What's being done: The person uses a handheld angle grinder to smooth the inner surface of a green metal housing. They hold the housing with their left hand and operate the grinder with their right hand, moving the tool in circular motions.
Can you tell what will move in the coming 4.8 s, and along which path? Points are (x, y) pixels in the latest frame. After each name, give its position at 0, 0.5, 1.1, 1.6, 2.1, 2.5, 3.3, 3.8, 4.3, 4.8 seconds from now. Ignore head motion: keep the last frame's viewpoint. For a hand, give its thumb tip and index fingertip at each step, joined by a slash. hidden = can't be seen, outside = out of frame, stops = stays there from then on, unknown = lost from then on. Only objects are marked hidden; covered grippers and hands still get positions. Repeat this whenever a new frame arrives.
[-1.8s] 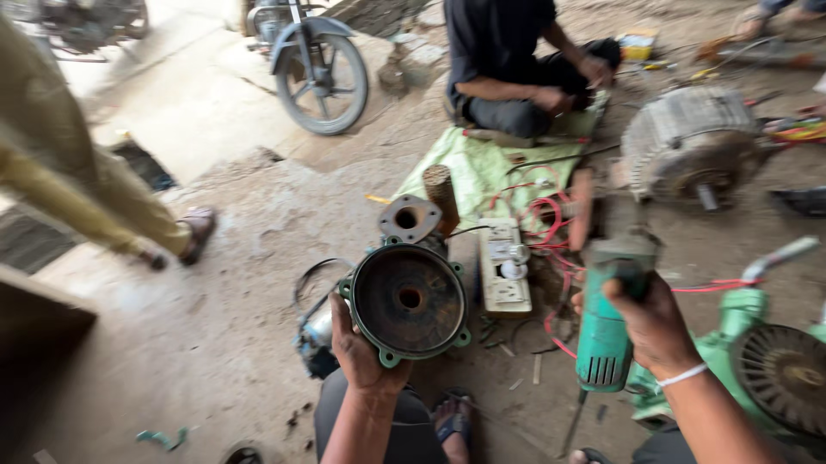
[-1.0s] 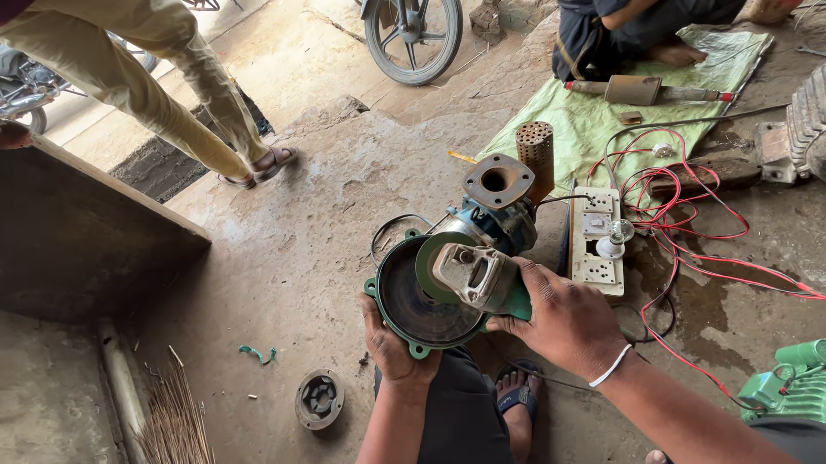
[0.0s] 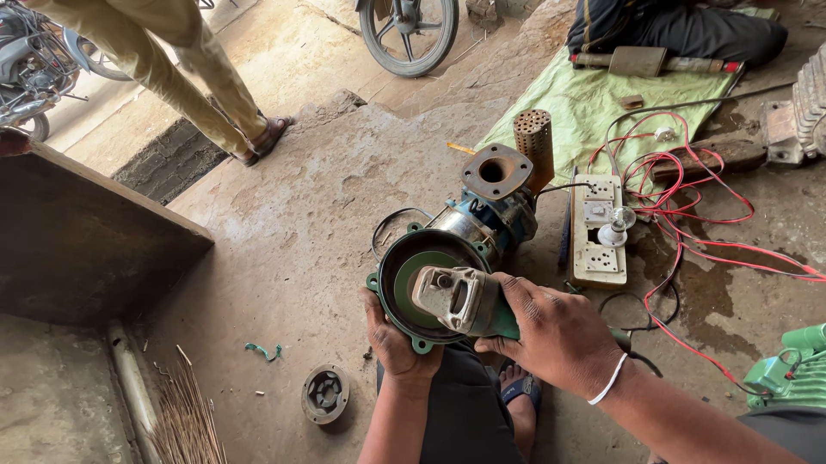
green angle grinder: (479, 305) (475, 317) (479, 304) (490, 288) (479, 310) (484, 300) (472, 319) (490, 297) (497, 289) (491, 296)
right hand: (479, 348)/(498, 268) (479, 357)/(498, 281) (479, 345)/(499, 268) (486, 331)/(512, 261) (477, 354)/(500, 275) (480, 344)/(505, 268) (472, 365)/(493, 283) (485, 339)/(512, 264) (488, 331)/(517, 263) (483, 339)/(510, 266)

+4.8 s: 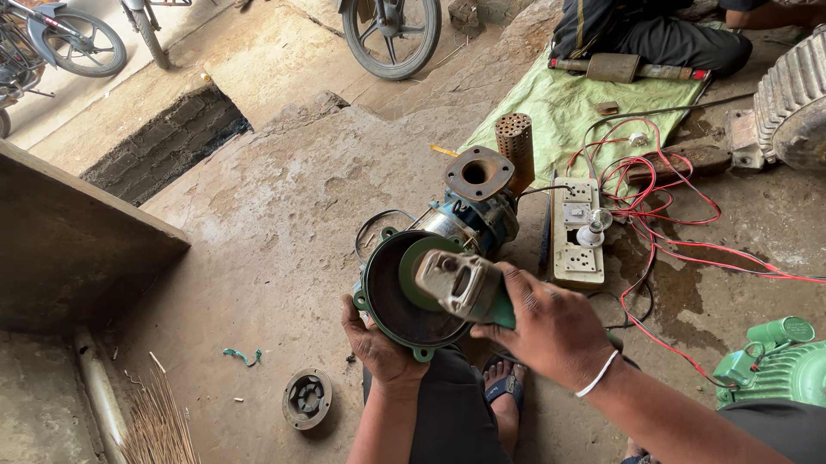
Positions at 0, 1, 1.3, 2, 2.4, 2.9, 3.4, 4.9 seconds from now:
green angle grinder: (480, 291) (465, 313) (485, 284) (465, 311) (483, 287) stops
right hand: (473, 334)/(499, 261) (469, 356)/(487, 280) (477, 328)/(503, 253) (468, 352)/(488, 276) (478, 330)/(502, 258) stops

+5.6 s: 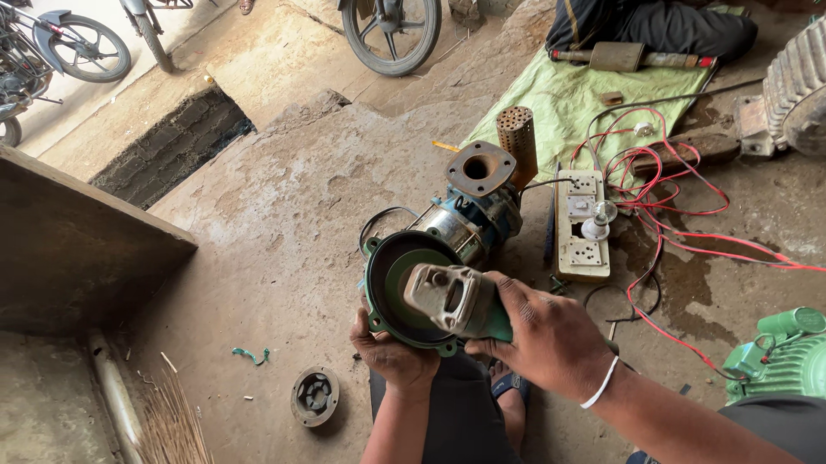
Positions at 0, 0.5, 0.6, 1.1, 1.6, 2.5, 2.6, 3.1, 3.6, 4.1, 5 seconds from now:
green angle grinder: (474, 304) (472, 303) (465, 310) (468, 304) (471, 308) (474, 304) (477, 299) (481, 296) (485, 290) stops
left hand: (360, 311)/(385, 276) (360, 311)/(382, 280) (360, 311)/(381, 281) (363, 310)/(387, 289) (364, 314)/(378, 276) (367, 317)/(373, 275) (367, 317)/(374, 276) (370, 319)/(378, 277) (370, 322)/(377, 279) (368, 324)/(371, 283) (371, 331)/(375, 289)
right hand: (469, 349)/(491, 271) (466, 347)/(489, 267) (464, 355)/(487, 276) (466, 348)/(489, 268) (469, 354)/(492, 274) (466, 350)/(491, 271) (467, 345)/(493, 269) (470, 344)/(495, 265) (474, 336)/(502, 261) (478, 338)/(512, 262) (472, 343)/(506, 266)

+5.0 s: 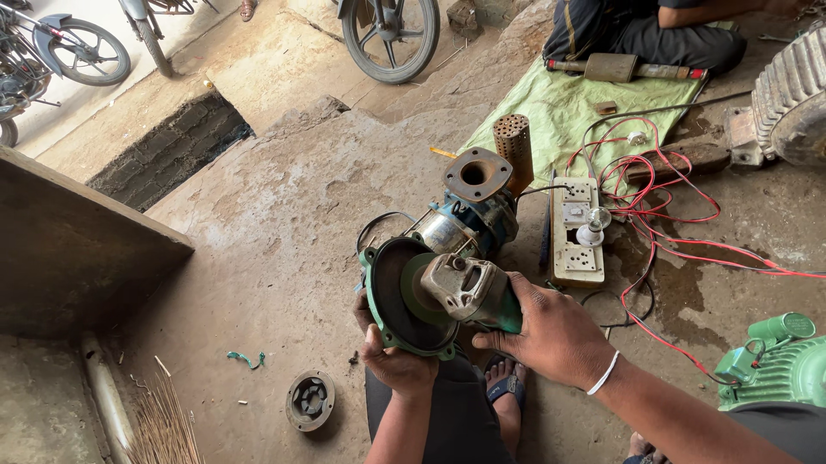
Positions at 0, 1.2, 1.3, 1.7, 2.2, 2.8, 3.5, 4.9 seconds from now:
round green metal pump housing: (413, 298) (411, 297) (410, 299) (409, 298) (409, 300) (414, 298) (414, 300) (431, 298)
green angle grinder: (485, 294) (478, 297) (485, 293) (484, 299) (484, 301) (477, 300) (484, 297) (540, 267)
left hand: (369, 332)/(373, 290) (369, 332)/(372, 291) (368, 332)/(372, 291) (365, 333)/(367, 290) (366, 333)/(368, 290) (369, 331)/(371, 291) (373, 333)/(375, 290) (357, 303)/(391, 273)
right hand: (470, 343)/(503, 266) (467, 347)/(491, 271) (471, 342)/(501, 268) (472, 348)/(499, 271) (470, 351)/(500, 273) (465, 351)/(491, 275) (470, 349)/(502, 278) (526, 316)/(562, 253)

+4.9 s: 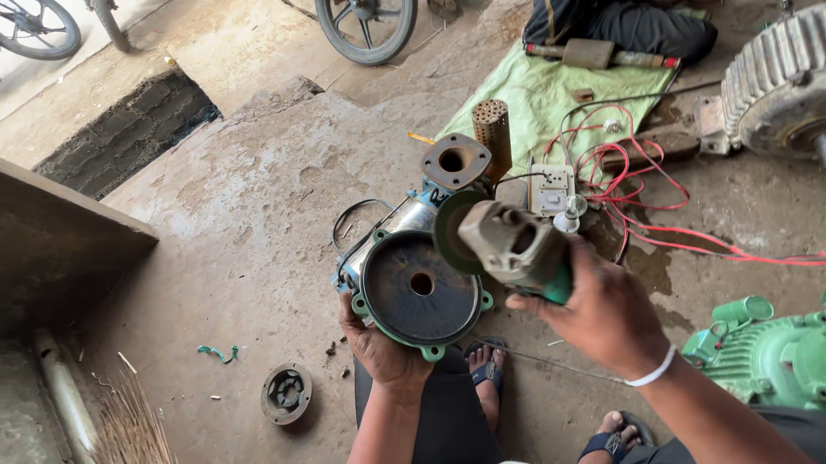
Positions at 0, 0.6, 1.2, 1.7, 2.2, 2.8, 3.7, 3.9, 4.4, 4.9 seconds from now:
green angle grinder: (528, 255) (468, 289) (467, 285) (469, 284) (469, 284) (475, 281) (481, 287) (466, 301) (463, 297) (460, 296)
left hand: (346, 295)/(379, 265) (346, 302)/(390, 271) (346, 300)/(393, 269) (354, 292)/(391, 262) (356, 292)/(384, 262) (374, 297)/(384, 263) (373, 287)/(385, 260) (362, 290)/(383, 262) stops
right hand: (515, 304)/(550, 241) (461, 334)/(487, 260) (461, 330)/(482, 256) (460, 328)/(484, 254) (461, 329)/(485, 253) (465, 325)/(489, 251) (474, 329)/(498, 256) (464, 347)/(486, 269) stops

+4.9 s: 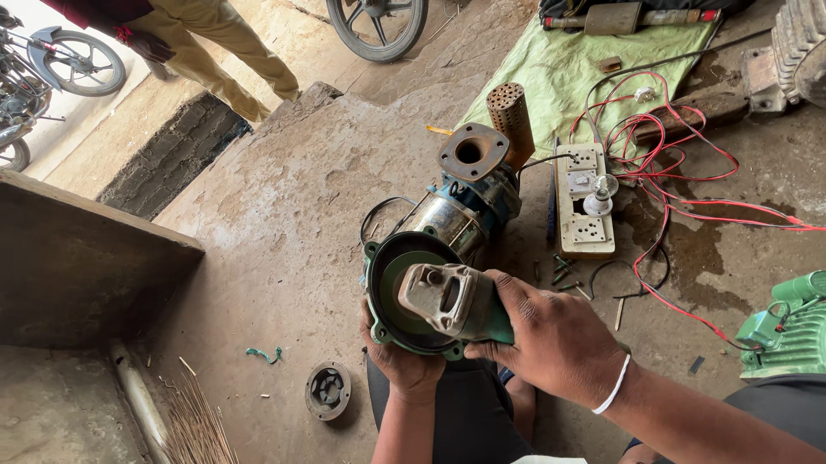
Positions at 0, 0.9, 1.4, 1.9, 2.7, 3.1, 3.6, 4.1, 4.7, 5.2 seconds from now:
round green metal pump housing: (419, 294) (417, 294) (416, 295) (414, 294) (414, 294) (416, 295) (417, 294) (416, 296) (403, 301) (439, 301)
green angle grinder: (469, 304) (467, 300) (470, 304) (475, 303) (467, 302) (472, 299) (473, 300) (477, 297) (583, 231) (547, 250)
left hand: (365, 305)/(395, 276) (365, 310)/(393, 281) (364, 309)/(392, 280) (363, 308)/(393, 279) (365, 313)/(393, 282) (364, 311)/(393, 281) (366, 315)/(393, 287) (366, 313)/(392, 285) (347, 311)/(370, 281) (366, 302)/(412, 272)
right hand: (470, 356)/(490, 268) (467, 355)/(485, 269) (468, 356)/(490, 269) (469, 354)/(490, 269) (462, 357)/(483, 271) (466, 351)/(487, 270) (469, 356)/(488, 276) (471, 351)/(496, 268) (556, 272)/(573, 209) (530, 300)/(558, 227)

